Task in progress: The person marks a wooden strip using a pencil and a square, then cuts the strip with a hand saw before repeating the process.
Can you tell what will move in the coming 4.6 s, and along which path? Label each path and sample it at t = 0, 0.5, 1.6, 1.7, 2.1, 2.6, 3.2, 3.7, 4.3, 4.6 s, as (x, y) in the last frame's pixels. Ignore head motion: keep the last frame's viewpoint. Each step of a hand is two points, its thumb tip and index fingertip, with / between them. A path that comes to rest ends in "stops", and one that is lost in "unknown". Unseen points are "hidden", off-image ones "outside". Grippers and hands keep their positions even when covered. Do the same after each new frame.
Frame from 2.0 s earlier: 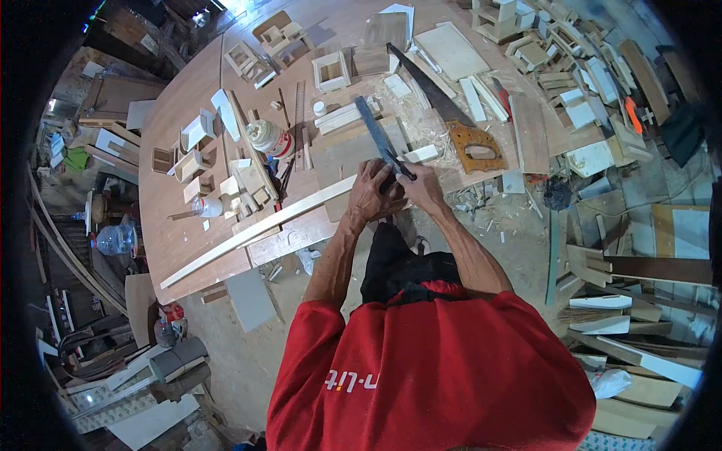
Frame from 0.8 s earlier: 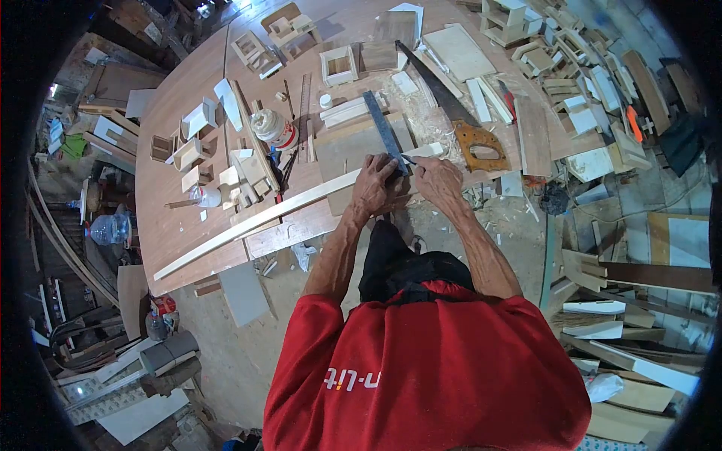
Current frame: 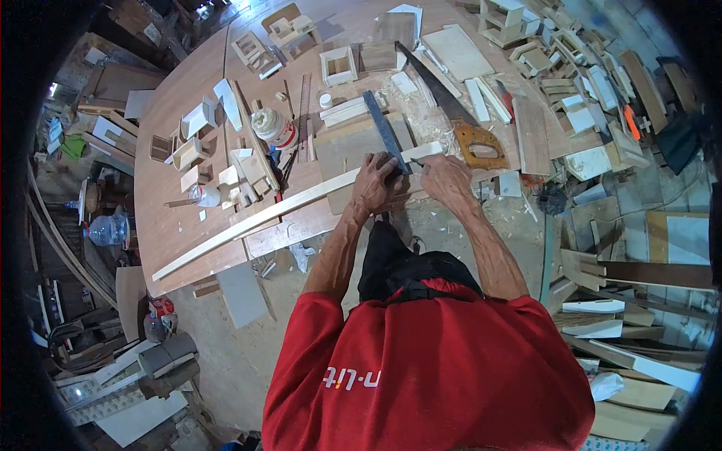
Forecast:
dark pencil: (420, 163) (434, 149) (419, 160) (419, 159) (425, 156) (353, 138) (339, 132) stops
metal try square: (387, 133) (387, 133) (386, 133) (386, 133) (386, 133) (380, 119) (371, 102) (391, 133) (456, 145) (465, 127)
left hand: (398, 180)/(396, 160) (399, 180)/(396, 160) (399, 182)/(396, 160) (399, 183)/(395, 160) (399, 180)/(396, 160) (400, 187)/(391, 161) (410, 195)/(398, 164) (407, 182)/(396, 155) (451, 190)/(450, 165) (443, 179)/(440, 151)
right hand: (426, 171)/(427, 167) (432, 162)/(429, 147) (419, 162)/(419, 155) (418, 161)/(417, 154) (426, 157)/(424, 155) (362, 151)/(354, 143) (350, 131)/(341, 129) (441, 169)/(439, 174) (467, 179)/(463, 177) (474, 163)/(469, 161)

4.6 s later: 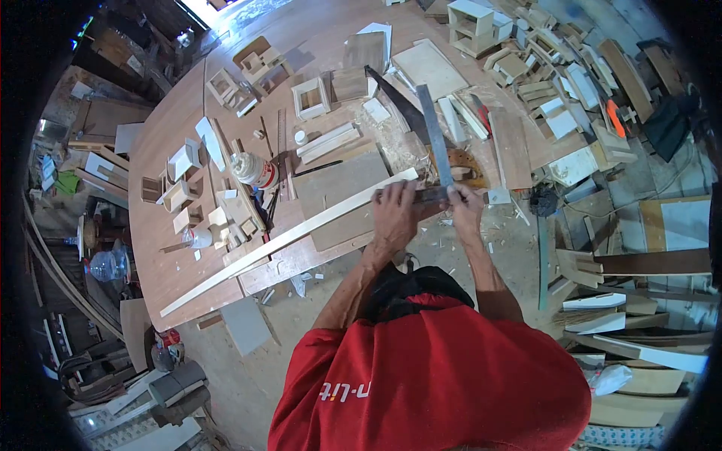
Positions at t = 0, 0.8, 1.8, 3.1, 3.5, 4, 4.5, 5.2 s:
long wooden strip: (290, 236) (291, 236) (282, 239) (297, 230) (274, 240) (275, 241) (287, 239) (296, 235)
metal try square: (439, 152) (471, 103) (355, 108) (341, 114) stops
hand saw with wooden handle: (417, 124) (417, 124) (417, 124) (426, 134) (426, 139) (442, 171) (444, 233) (436, 245)
left hand: (419, 210)/(414, 183) (369, 205)/(357, 190) (367, 205)/(356, 192) (383, 203)/(376, 188) (396, 213)/(382, 195) (387, 204)/(382, 186) (383, 200)/(380, 183) (389, 192)/(385, 180)
right hand: (450, 188)/(446, 186) (487, 119)/(484, 123) (377, 96)/(372, 97) (466, 204)/(461, 177) (460, 188)/(462, 175) (466, 235)/(471, 236) (465, 292)/(471, 301) (459, 299)/(468, 277)

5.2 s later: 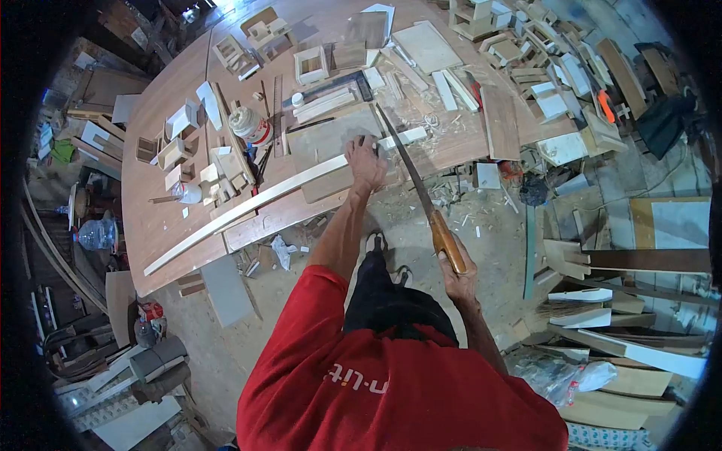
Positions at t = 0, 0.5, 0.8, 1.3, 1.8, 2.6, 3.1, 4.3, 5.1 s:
hand saw with wooden handle: (422, 194) (424, 194) (429, 202) (426, 205) (424, 209) (424, 211) (422, 215) (415, 198) (412, 202)
right hand: (444, 255)/(453, 232) (440, 258)/(449, 235) (447, 267)/(456, 246) (445, 269)/(455, 248) (442, 274)/(452, 253) (444, 276)/(454, 253) (445, 278)/(453, 254) (433, 262)/(441, 235) (435, 270)/(441, 242)

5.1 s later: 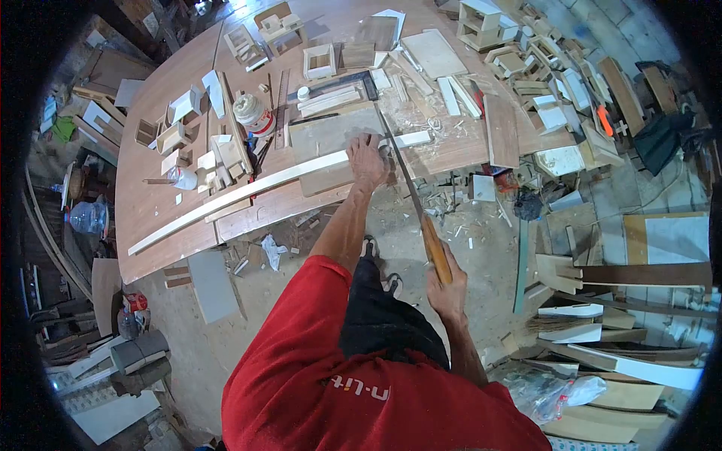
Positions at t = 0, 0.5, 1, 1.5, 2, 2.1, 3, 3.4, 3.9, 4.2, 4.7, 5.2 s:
hand saw with wooden handle: (414, 197) (421, 215) (411, 191) (418, 208) (421, 213) (404, 174) (414, 200) (417, 209) (421, 216) (421, 214) (420, 206) (404, 167)
right hand: (433, 269)/(441, 241) (439, 281)/(448, 254) (433, 267)/(438, 238) (436, 280)/(443, 255) (438, 280)/(446, 255) (426, 249)/(431, 224) (434, 272)/(442, 249) (436, 279)/(443, 254) (438, 283)/(448, 259) (438, 277)/(448, 253) (438, 270)/(446, 246) (427, 247)/(433, 224)

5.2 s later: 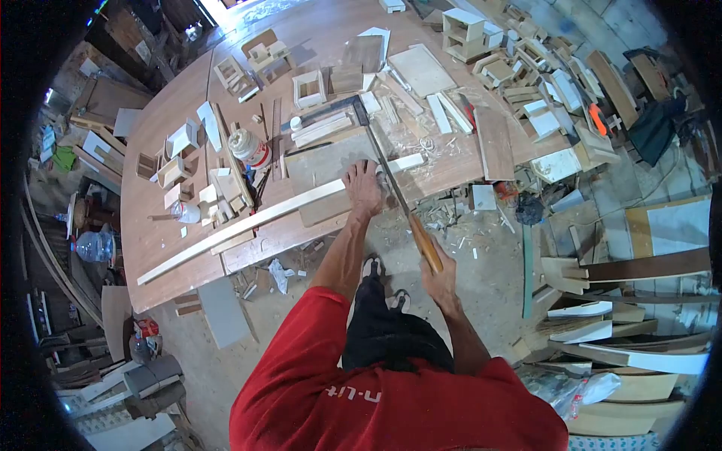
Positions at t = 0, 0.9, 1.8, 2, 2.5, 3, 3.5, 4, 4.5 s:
hand saw with wooden handle: (398, 193) (410, 220) (414, 234) (401, 202) (425, 221) (417, 229) (416, 230) (407, 210) (417, 240)
right hand: (426, 269)/(431, 246) (433, 286)/(440, 263) (439, 301)/(443, 278) (426, 269)/(432, 246) (458, 275)/(465, 254) (439, 292)/(446, 270) (436, 297)/(443, 275) (427, 274)/(434, 251) (434, 296)/(440, 275)

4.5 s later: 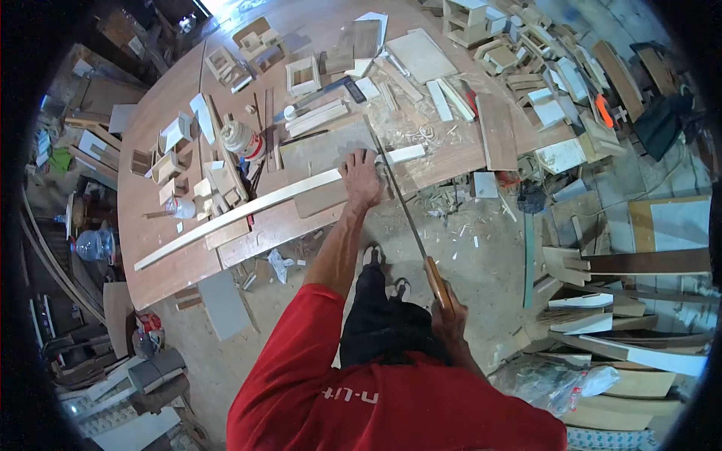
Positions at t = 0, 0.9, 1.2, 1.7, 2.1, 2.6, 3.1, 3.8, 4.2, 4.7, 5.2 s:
hand saw with wooden handle: (416, 233) (404, 205) (405, 204) (417, 230) (416, 231) (408, 206) (406, 204) (407, 215) (407, 210) (446, 187) (453, 120)
left hand: (375, 173)/(371, 156) (375, 171)/(374, 154) (375, 174)/(374, 154) (374, 172)/(371, 155) (375, 177)/(373, 155) (374, 177)/(371, 155) (373, 177)/(373, 155) (375, 177)/(372, 154) (375, 176)/(374, 157) (379, 168)/(370, 154) (388, 157)/(376, 138)
right hand: (434, 292)/(440, 270) (425, 271)/(432, 244) (423, 270)/(430, 248) (436, 298)/(444, 275) (434, 293)/(440, 270) (426, 272)/(431, 247) (422, 268)/(429, 245) (424, 277)/(431, 255) (431, 276)/(439, 254) (459, 256)/(469, 234) (462, 178)/(470, 151)

